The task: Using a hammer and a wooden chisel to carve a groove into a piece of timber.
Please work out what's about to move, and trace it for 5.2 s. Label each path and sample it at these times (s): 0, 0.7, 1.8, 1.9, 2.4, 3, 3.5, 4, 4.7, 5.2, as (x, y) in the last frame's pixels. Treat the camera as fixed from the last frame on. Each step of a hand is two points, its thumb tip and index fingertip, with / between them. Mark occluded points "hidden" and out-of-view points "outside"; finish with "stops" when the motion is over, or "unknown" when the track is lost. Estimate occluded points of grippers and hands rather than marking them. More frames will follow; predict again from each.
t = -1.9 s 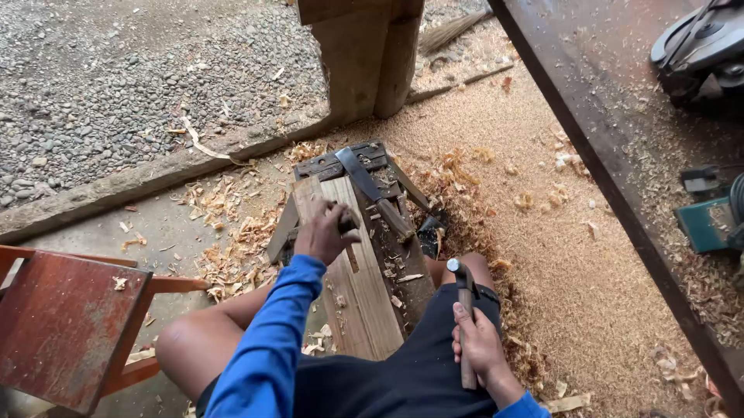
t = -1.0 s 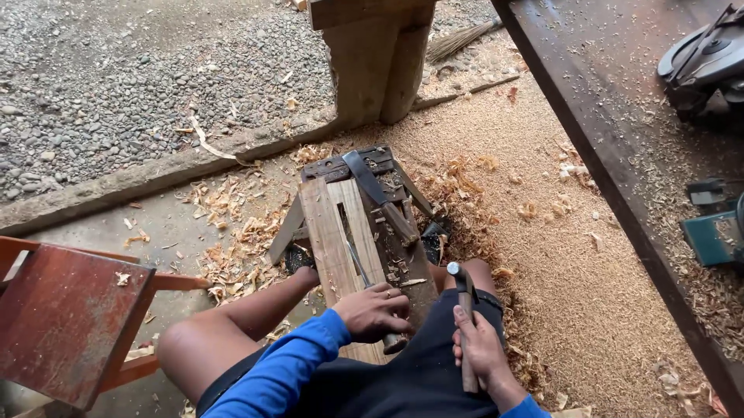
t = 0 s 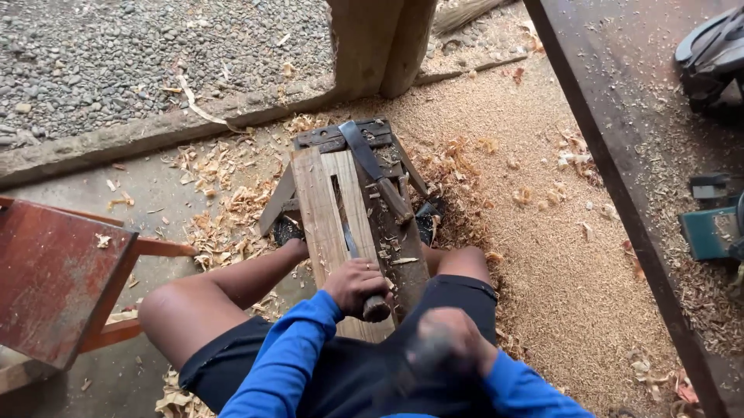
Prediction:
claw hammer: (425, 354) (398, 314) (427, 296) (429, 310) (400, 313) (402, 380) (394, 303) (399, 292) (401, 357) (420, 377)
wooden-handled chisel: (363, 274) (357, 264) (347, 216) (360, 271) (357, 267) (357, 267) (354, 259) (355, 236) (356, 270) (355, 264)
left hand: (389, 294)/(380, 289) (373, 302)/(380, 288) (354, 207)/(346, 220) (369, 275)/(370, 278) (368, 293)/(380, 288) (365, 286)/(379, 281) (365, 284)/(377, 279) (361, 240)/(370, 240) (367, 285)/(372, 275) (364, 277)/(370, 269)
right hand: (418, 340)/(421, 325) (411, 323)/(413, 307) (411, 307)/(419, 301) (413, 322)/(425, 316) (404, 350)/(412, 334) (415, 353)/(416, 345) (401, 301)/(403, 291) (398, 301)/(400, 284) (401, 358)/(397, 353) (392, 318)/(398, 306)

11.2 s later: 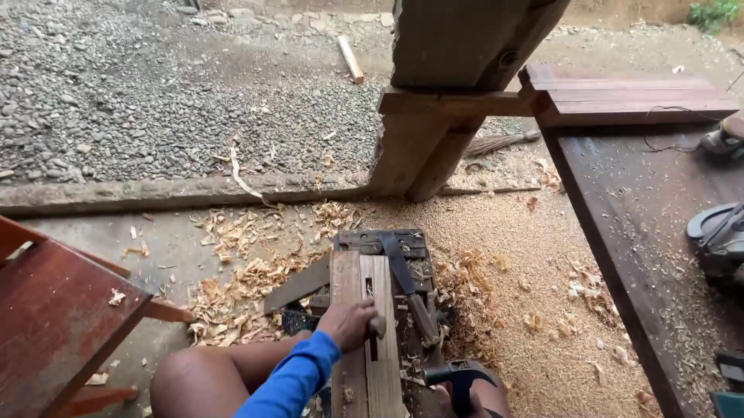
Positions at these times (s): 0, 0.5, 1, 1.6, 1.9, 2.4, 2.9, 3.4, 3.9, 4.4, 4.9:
claw hammer: hidden (469, 398) (469, 408) (455, 405) (460, 380) (467, 361) (465, 359) (514, 347) (555, 331) (465, 362) (475, 389)
wooden-handled chisel: (374, 320) (361, 261) (380, 268) (355, 255) (392, 274) (391, 274) (387, 273) (399, 274) (391, 275) (386, 270) (366, 240)
left hand: (370, 326)/(369, 319) (389, 251)/(373, 264) (405, 260)/(394, 265) (378, 244)/(370, 250) (413, 270)/(402, 268) (414, 268)/(405, 262) (410, 267)/(399, 264) (416, 281)/(411, 258) (409, 280)/(402, 260) (408, 273)/(399, 265) (388, 225)/(378, 233)

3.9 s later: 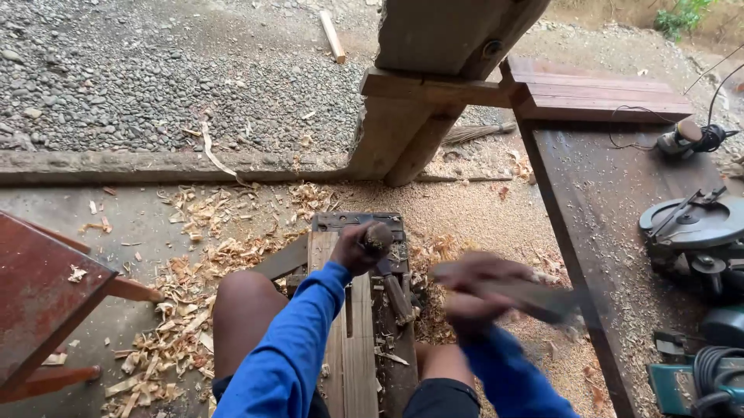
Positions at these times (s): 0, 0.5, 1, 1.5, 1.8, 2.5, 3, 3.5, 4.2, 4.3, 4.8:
claw hammer: (529, 297) (440, 326) (447, 351) (444, 336) (435, 334) (395, 234) (429, 260) (399, 262) (460, 358) (458, 355) (443, 381)
wooden-handled chisel: (372, 244) (367, 239) (347, 208) (348, 228) (349, 242) (348, 236) (361, 242) (357, 273) (379, 258) (393, 260) (327, 242)
left hand: (390, 248)/(384, 229) (388, 242)/(380, 234) (370, 193)/(360, 201) (374, 216)/(360, 232) (371, 229)/(357, 239) (370, 232)/(361, 234) (379, 238)/(371, 228) (379, 256)/(371, 254) (410, 262)/(395, 249) (410, 281)/(396, 256) (356, 254)/(354, 253)
right hand: (452, 282)/(448, 277) (427, 335)/(423, 346) (442, 349)/(445, 342) (434, 339)/(439, 321) (427, 340)/(426, 332) (377, 259)/(394, 239) (377, 265)/(394, 256) (397, 282)/(410, 279) (448, 361)/(449, 364) (447, 366)/(443, 383) (434, 383)/(429, 398)

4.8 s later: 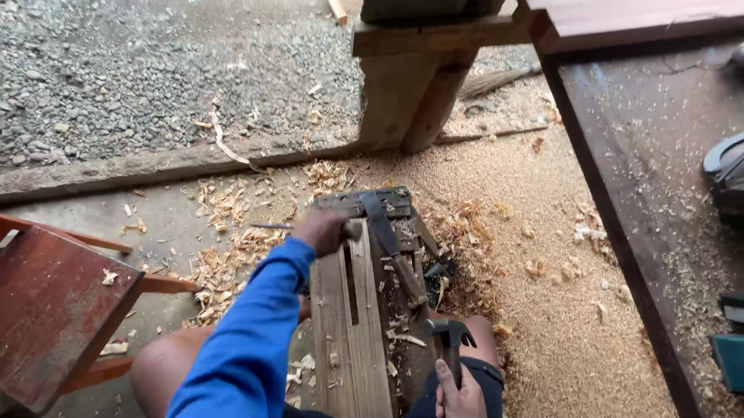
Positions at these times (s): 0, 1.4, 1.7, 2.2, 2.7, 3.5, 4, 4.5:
claw hammer: (451, 358) (427, 350) (423, 327) (359, 226) (414, 286) (350, 195) (455, 355) (476, 330)
wooden-handled chisel: (316, 229) (313, 218) (331, 213) (342, 232) (314, 209) (329, 210) (330, 192) (318, 202)
left hand: (346, 237)/(346, 236) (335, 202)/(328, 216) (352, 202)/(344, 204) (361, 231)/(353, 227) (334, 191)/(327, 208) (350, 196)/(342, 196) (349, 184)/(341, 186) (328, 159)/(327, 174)
right hand: (440, 360)/(437, 376) (415, 356)/(417, 374) (414, 333)/(413, 347) (357, 246)/(375, 237) (400, 303)/(404, 305) (347, 218)/(372, 219) (447, 357)/(449, 377) (475, 348)/(467, 372)

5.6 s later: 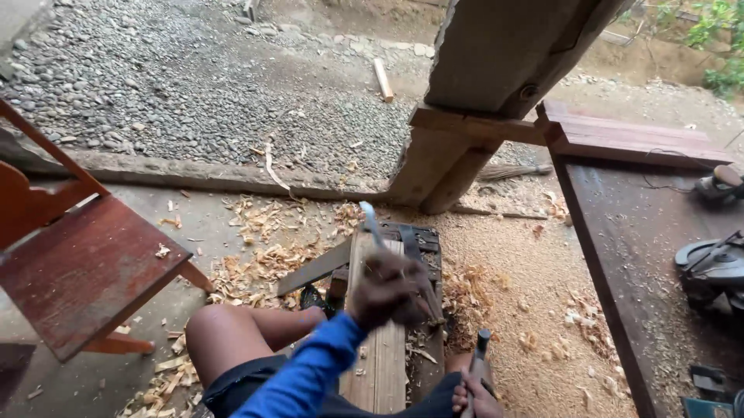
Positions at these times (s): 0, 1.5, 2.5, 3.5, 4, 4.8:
claw hammer: (477, 366) (466, 398) (462, 408) (469, 342) (490, 350) (463, 341)
wooden-handled chisel: (389, 265) (447, 401) (445, 417) (454, 350) (477, 350) (463, 375)
grooved timber piece: (379, 337) (378, 316) (390, 263) (394, 276) (397, 281) (421, 292)
left hand: (423, 301)/(426, 289) (368, 342)/(350, 328) (389, 257)/(375, 220) (397, 243)/(392, 223) (390, 297)/(353, 263) (466, 395)/(502, 368)
right hand: (465, 370)/(464, 384) (459, 403)/(435, 390) (456, 409)/(433, 408) (464, 338)/(445, 335) (492, 340)/(477, 325) (463, 354)/(450, 346)

